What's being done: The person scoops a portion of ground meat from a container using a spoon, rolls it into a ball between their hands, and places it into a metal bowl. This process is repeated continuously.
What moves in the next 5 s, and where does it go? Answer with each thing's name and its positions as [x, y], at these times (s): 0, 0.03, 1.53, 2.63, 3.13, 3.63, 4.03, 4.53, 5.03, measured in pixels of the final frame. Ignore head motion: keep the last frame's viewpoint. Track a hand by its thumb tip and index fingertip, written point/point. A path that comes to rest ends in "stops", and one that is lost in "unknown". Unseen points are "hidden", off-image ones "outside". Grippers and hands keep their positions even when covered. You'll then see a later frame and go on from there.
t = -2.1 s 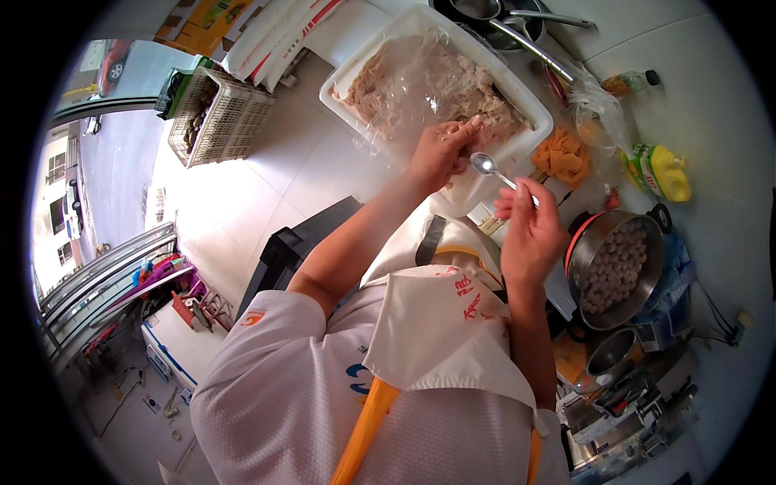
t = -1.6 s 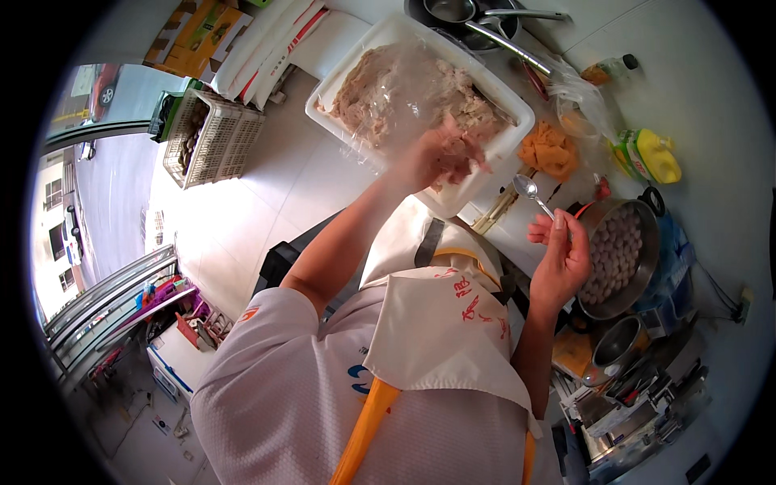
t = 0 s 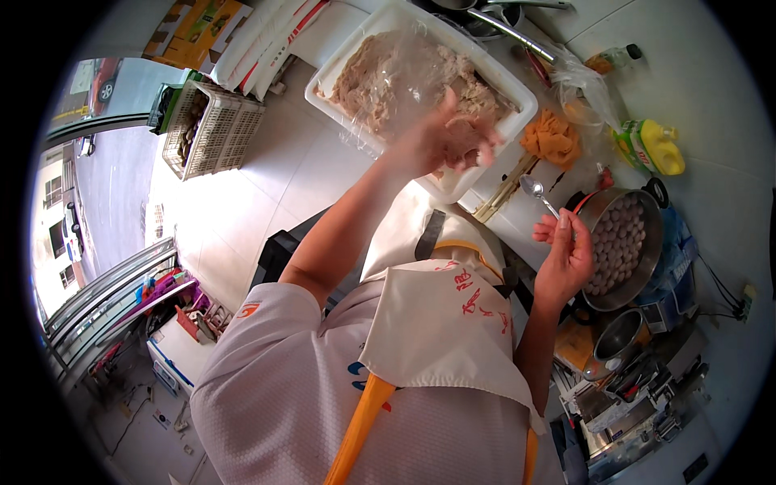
small metal spoon: [546, 202] [545, 203] [527, 182] hidden hidden [618, 228] [602, 216] [596, 213] [549, 189]
pale pink meatball: hidden hidden hidden [443, 131] [444, 134] [462, 128] [458, 129] [469, 136] [477, 153]
left hand: [471, 105]/[490, 136] [466, 97]/[495, 134] [495, 161]/[480, 158] [462, 145]/[465, 138] [464, 148]/[467, 142] [471, 133]/[476, 144] [485, 146]/[470, 146] [474, 106]/[495, 144] [498, 172]/[467, 171]
right hand: [565, 220]/[561, 210] [565, 220]/[561, 210] [558, 201]/[547, 192] [614, 252]/[616, 243] [624, 259]/[627, 251] [624, 252]/[628, 242] [610, 238]/[613, 227] [604, 239]/[609, 228] [576, 215]/[573, 201]

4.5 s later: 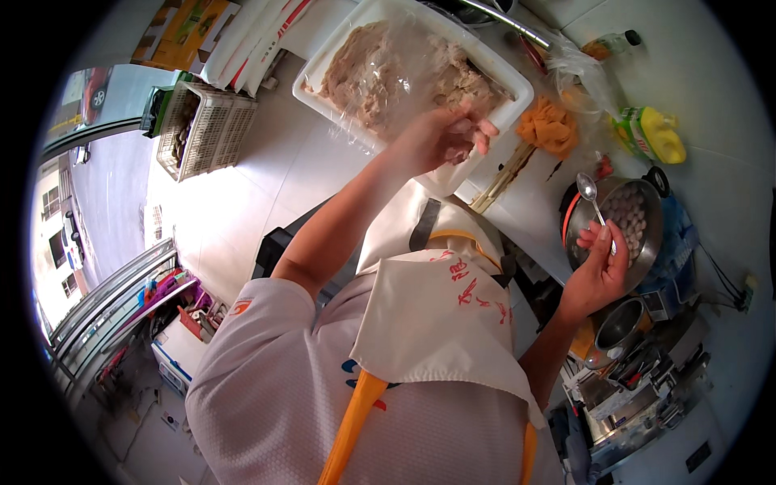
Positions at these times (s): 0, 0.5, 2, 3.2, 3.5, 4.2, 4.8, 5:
small metal spoon: [595, 205] [546, 182] hidden [453, 115] [456, 112] [464, 107] [461, 126] [460, 133]
pale pink meatball: [462, 127] [470, 145] hidden hidden hidden hidden hidden hidden
left hand: [466, 96]/[490, 135] [493, 163]/[460, 163] [462, 148]/[458, 141] [380, 97]/[407, 109] [380, 99]/[406, 106] [384, 102]/[402, 106] [389, 103]/[408, 109] [390, 102]/[409, 109]
right hand: [604, 231]/[608, 220] [574, 208]/[571, 194] [646, 263]/[651, 257] [463, 110]/[458, 107] [451, 136]/[443, 131] [482, 110]/[468, 101] [455, 133]/[450, 134] [465, 130]/[457, 125]

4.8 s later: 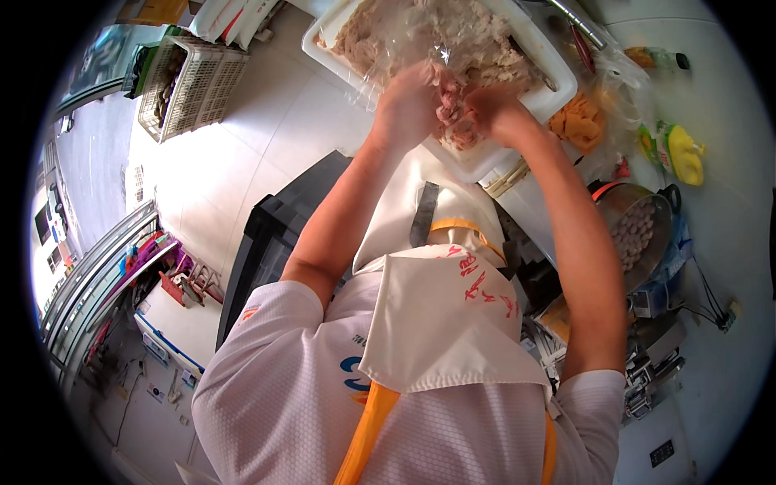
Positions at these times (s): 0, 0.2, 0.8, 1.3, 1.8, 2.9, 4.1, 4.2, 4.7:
small metal spoon: [494, 108] [493, 115] [526, 127] [560, 141] [577, 166] [567, 181] stops
pale pink meatball: [450, 104] [449, 100] [493, 102] [485, 91] [494, 94] [492, 76] [488, 83] [498, 95] [476, 72]
left hand: [424, 73]/[445, 83] [428, 72]/[448, 83] [500, 99]/[509, 99] [498, 87]/[491, 94] [506, 76]/[517, 96] [502, 63]/[506, 73] [497, 80]/[498, 90] [505, 77]/[513, 93] [497, 67]/[487, 79]
right hand: [481, 112]/[475, 112] [499, 114]/[491, 107] [521, 140]/[516, 122] [578, 165]/[578, 151] [595, 188]/[592, 177] [584, 203]/[581, 193] stops

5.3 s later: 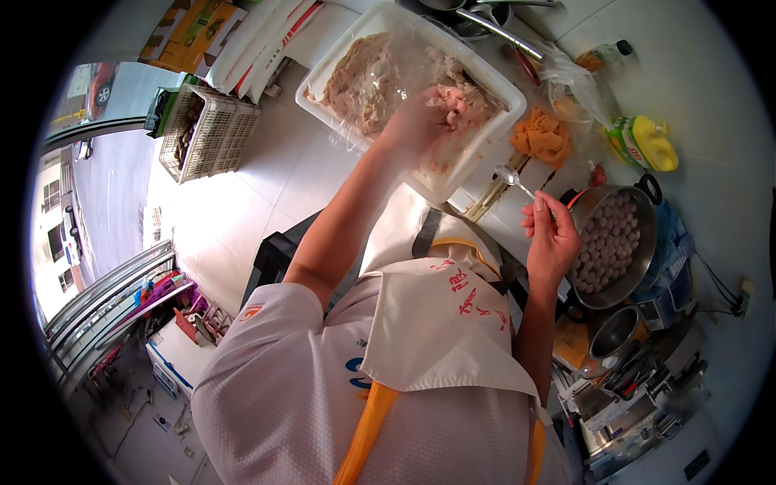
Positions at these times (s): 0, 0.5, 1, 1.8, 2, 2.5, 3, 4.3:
small metal spoon: [521, 187] [521, 185] [521, 185] [524, 186] [519, 182] [517, 176] [519, 179] [486, 143]
pale pink meatball: [441, 105] [434, 100] [444, 100] [455, 100] [440, 100] [445, 106] [446, 114] [454, 137]
left hand: [455, 96]/[458, 103] [461, 108]/[458, 115] [455, 91]/[457, 101] [466, 96]/[466, 113] [474, 103]/[463, 123] [463, 96]/[467, 115] [478, 124]/[456, 137] [469, 148]/[456, 149]
right hand: [539, 202]/[536, 194] [540, 202]/[538, 194] [538, 201]/[537, 193] [543, 202]/[540, 190] [542, 197]/[538, 188] [537, 194]/[535, 183] [541, 201]/[539, 191] [516, 156]/[510, 150]

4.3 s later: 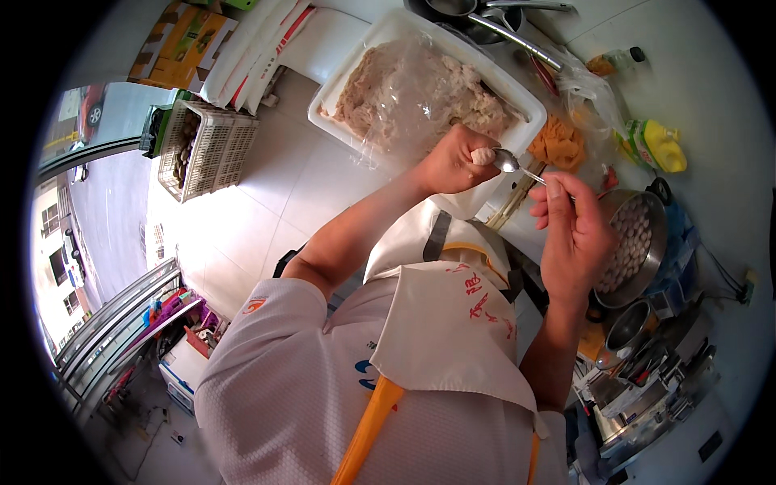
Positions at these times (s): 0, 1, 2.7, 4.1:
small metal spoon: [525, 171] [631, 257] [600, 213] [535, 208]
pale pink meatball: [483, 156] [627, 241] hidden hidden
pale pink meatball: hidden hidden [475, 145] [502, 188]
left hand: [498, 167]/[485, 169] [495, 155]/[481, 169] [499, 160]/[486, 167] [512, 204]/[502, 200]
right hand: [555, 185]/[548, 177] [638, 271]/[636, 263] [609, 237]/[611, 224] [563, 218]/[552, 213]

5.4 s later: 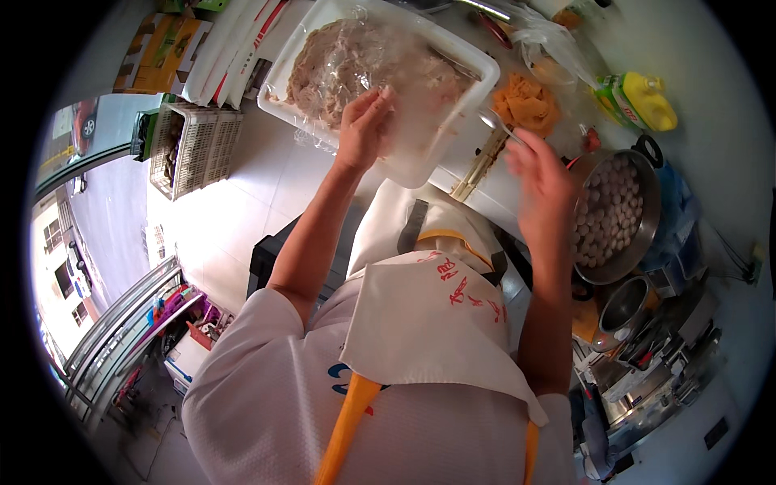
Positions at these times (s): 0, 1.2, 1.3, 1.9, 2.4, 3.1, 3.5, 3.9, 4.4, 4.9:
small metal spoon: [502, 126] [422, 108] [417, 108] [426, 129] [446, 131] [480, 138] [500, 159] [500, 163] [494, 166] [492, 167]
lump of ground meat: hidden [410, 113] [407, 113] [409, 143] [430, 129] [421, 117] [407, 108] [415, 120] [400, 99] [419, 97]
left hand: [387, 94]/[395, 111] [394, 125]/[399, 141] [394, 126]/[397, 142] [375, 108]/[387, 117] [433, 118]/[446, 126] [430, 116]/[436, 118] [439, 102]/[432, 119] [413, 94]/[440, 96] [434, 98]/[435, 112] [422, 86]/[434, 96]
right hand: [524, 161]/[524, 137] [441, 104]/[426, 98] [436, 107]/[420, 103] [440, 123]/[431, 119] [466, 145]/[462, 132] [498, 148]/[500, 143] [525, 169]/[523, 165] [525, 176]/[523, 171] [517, 178]/[516, 173] [514, 179]/[513, 175]

